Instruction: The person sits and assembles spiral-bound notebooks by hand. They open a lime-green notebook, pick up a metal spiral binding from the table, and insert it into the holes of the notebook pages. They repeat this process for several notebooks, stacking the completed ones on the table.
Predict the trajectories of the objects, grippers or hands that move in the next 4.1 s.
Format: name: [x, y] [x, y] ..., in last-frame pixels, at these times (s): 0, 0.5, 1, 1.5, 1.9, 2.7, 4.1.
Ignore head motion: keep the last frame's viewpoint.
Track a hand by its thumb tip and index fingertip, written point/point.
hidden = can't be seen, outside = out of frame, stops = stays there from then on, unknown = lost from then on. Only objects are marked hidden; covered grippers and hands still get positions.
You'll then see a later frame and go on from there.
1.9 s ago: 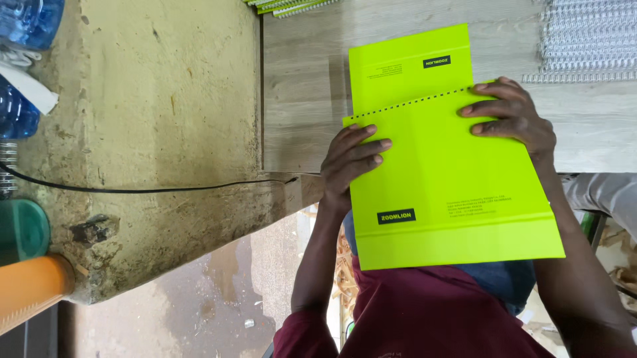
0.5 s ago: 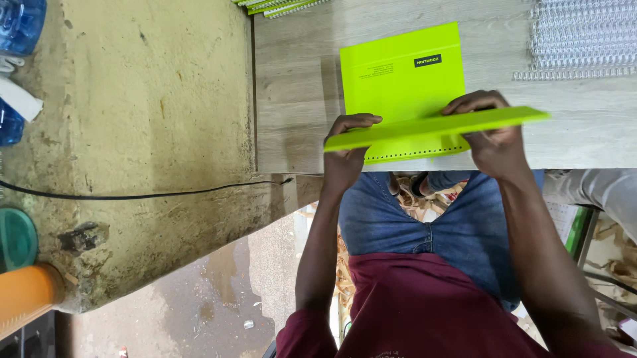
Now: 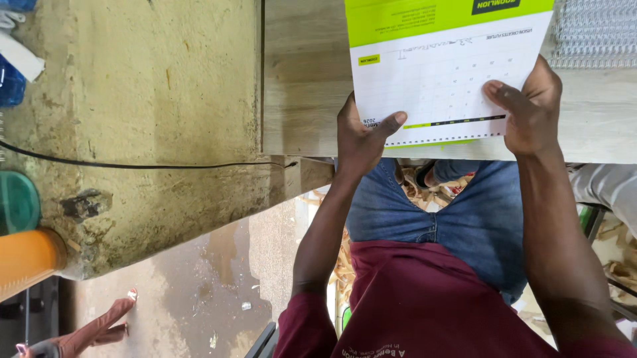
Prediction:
lime-green calendar with white pages: [446, 60] [449, 82] [406, 106] [406, 109] [408, 105] [407, 104] [409, 94]
metal spiral binding: [597, 62] [597, 62] [564, 108] [562, 88] [434, 178] [401, 188] [433, 165]
left hand: [403, 116]/[385, 93] [389, 161]/[392, 145] [376, 167]/[376, 156] [378, 171]/[378, 159] [376, 170]/[379, 164] [378, 169]/[380, 162] [386, 172]/[379, 167]
right hand: [490, 87]/[497, 63] [510, 112]/[509, 90] [589, 116]/[599, 99] [570, 126]/[570, 128] [403, 191]/[403, 186] [388, 181]/[397, 179] [396, 167]/[402, 186]

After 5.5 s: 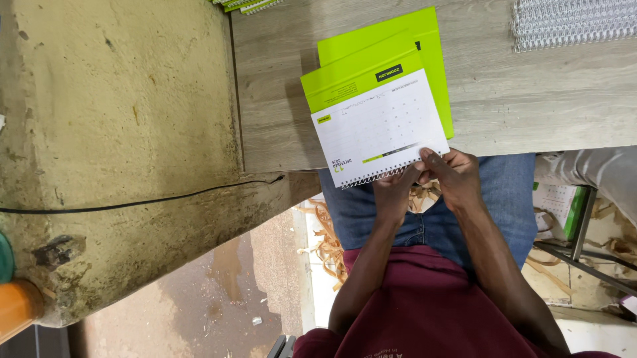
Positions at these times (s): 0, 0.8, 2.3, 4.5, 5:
lime-green calendar with white pages: [374, 109] [369, 109] [368, 120] outside outside
metal spiral binding: [388, 172] [387, 170] [403, 169] hidden hidden
left hand: [419, 157]/[413, 186] [418, 160]/[421, 180] [359, 178]/[359, 181] [502, 138]/[554, 119] [472, 166]/[481, 139]

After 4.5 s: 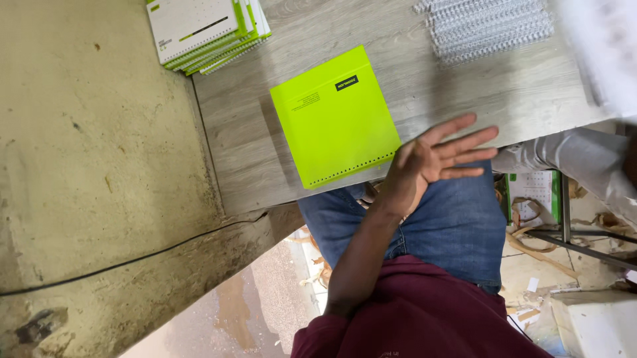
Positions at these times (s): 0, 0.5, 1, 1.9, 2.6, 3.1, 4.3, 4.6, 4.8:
lime-green punched cover: [335, 116] [335, 116] [329, 118] [324, 138] [343, 113] [358, 114] [332, 76] [329, 81] [328, 82]
set of white calendar pages: hidden [454, 137] [494, 140] [345, 165] [332, 133] [343, 132] [339, 124] [342, 129] [340, 131]
left hand: [421, 148]/[469, 124] [417, 174]/[420, 149] [344, 194]/[324, 167] [319, 221]/[325, 208] [294, 155]/[282, 139] [301, 156]/[296, 149] [309, 170]/[295, 144] [311, 173]/[294, 149] [308, 174]/[289, 152]

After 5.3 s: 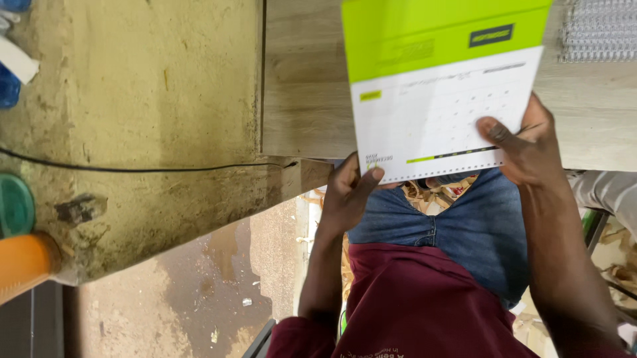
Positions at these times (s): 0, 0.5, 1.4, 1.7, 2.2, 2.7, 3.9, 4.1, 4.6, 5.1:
lime-green punched cover: [443, 60] [396, 82] [392, 91] [396, 91] [395, 87] [394, 89] [398, 84] [398, 82] stops
set of white calendar pages: [440, 117] [410, 128] [410, 126] [410, 127] [409, 128] [406, 128] [413, 129] [412, 128] [411, 124] [412, 123]
metal spiral binding: hidden [600, 94] [540, 146] [440, 199] [432, 188] [415, 189] [438, 172] [435, 171] stops
left hand: [380, 166]/[383, 146] [365, 175]/[363, 158] [375, 175]/[374, 159] [374, 173]/[377, 166] [375, 172]/[378, 163] [376, 186]/[370, 157] [392, 180]/[393, 183] [391, 176]/[392, 181] [390, 171]/[391, 182] [387, 174]/[392, 173]
right hand: [485, 120]/[486, 82] [581, 96]/[601, 78] [514, 157]/[493, 162] [400, 190]/[401, 188] [386, 185]/[386, 182] [379, 182]/[393, 182] [419, 169]/[424, 185] [441, 164]/[447, 177] [435, 160]/[448, 183] [466, 153]/[463, 165]

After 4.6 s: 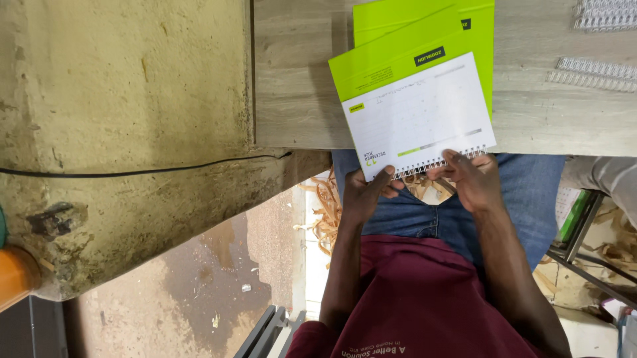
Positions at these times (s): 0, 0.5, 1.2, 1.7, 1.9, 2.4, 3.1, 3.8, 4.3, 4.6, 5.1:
lime-green punched cover: [404, 68] [405, 66] [399, 70] [393, 69] [390, 70] [387, 71] [421, 197] outside outside stops
set of white calendar pages: [418, 116] [419, 114] [414, 118] [413, 116] [409, 119] [401, 121] [474, 178] outside outside outside hidden
metal spiral binding: [440, 163] [438, 162] [436, 164] [437, 158] [434, 162] [425, 165] [543, 159] hidden hidden hidden hidden
left hand: [395, 166]/[395, 177] [391, 168]/[396, 167] [396, 176]/[395, 169] [394, 169]/[396, 176] [398, 176]/[395, 172] [382, 170]/[385, 177] [371, 208]/[380, 172] outside [272, 11]/[259, 6] [410, 111]/[411, 104] [552, 147]/[557, 119]
right hand: [440, 153]/[454, 177] [473, 146]/[469, 158] [476, 130]/[477, 162] [448, 148]/[446, 168] [433, 154]/[432, 165] [452, 144]/[448, 169] [504, 127]/[505, 143] outside outside unknown

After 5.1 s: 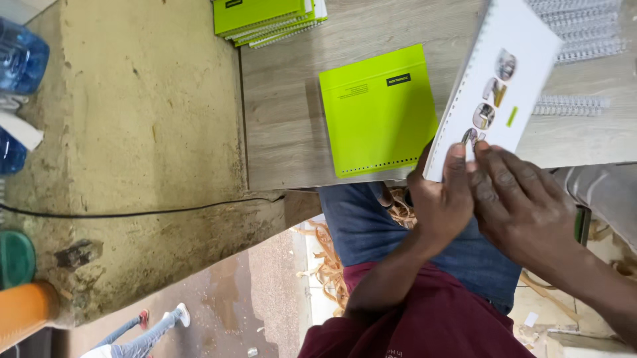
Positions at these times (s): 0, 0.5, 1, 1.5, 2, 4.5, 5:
lime-green punched cover: [379, 109] [375, 111] [389, 123] [419, 108] [407, 118] [371, 116] [369, 120]
set of white calendar pages: [493, 94] [510, 151] [396, 167] [403, 149] [392, 127] [386, 150] [382, 152]
metal spiral binding: [562, 110] [562, 110] [562, 110] [562, 110] [562, 110] [562, 110] [355, 48]
left hand: [464, 155]/[467, 136] [364, 190]/[361, 163] [338, 201]/[355, 192] [349, 172]/[348, 150] [356, 143]/[351, 129] [355, 194]/[360, 191] [356, 199]/[361, 197]
right hand: [476, 196]/[473, 164] [561, 183]/[575, 145] [409, 206]/[401, 197] [452, 143]/[454, 137] [425, 130]/[440, 114] unknown

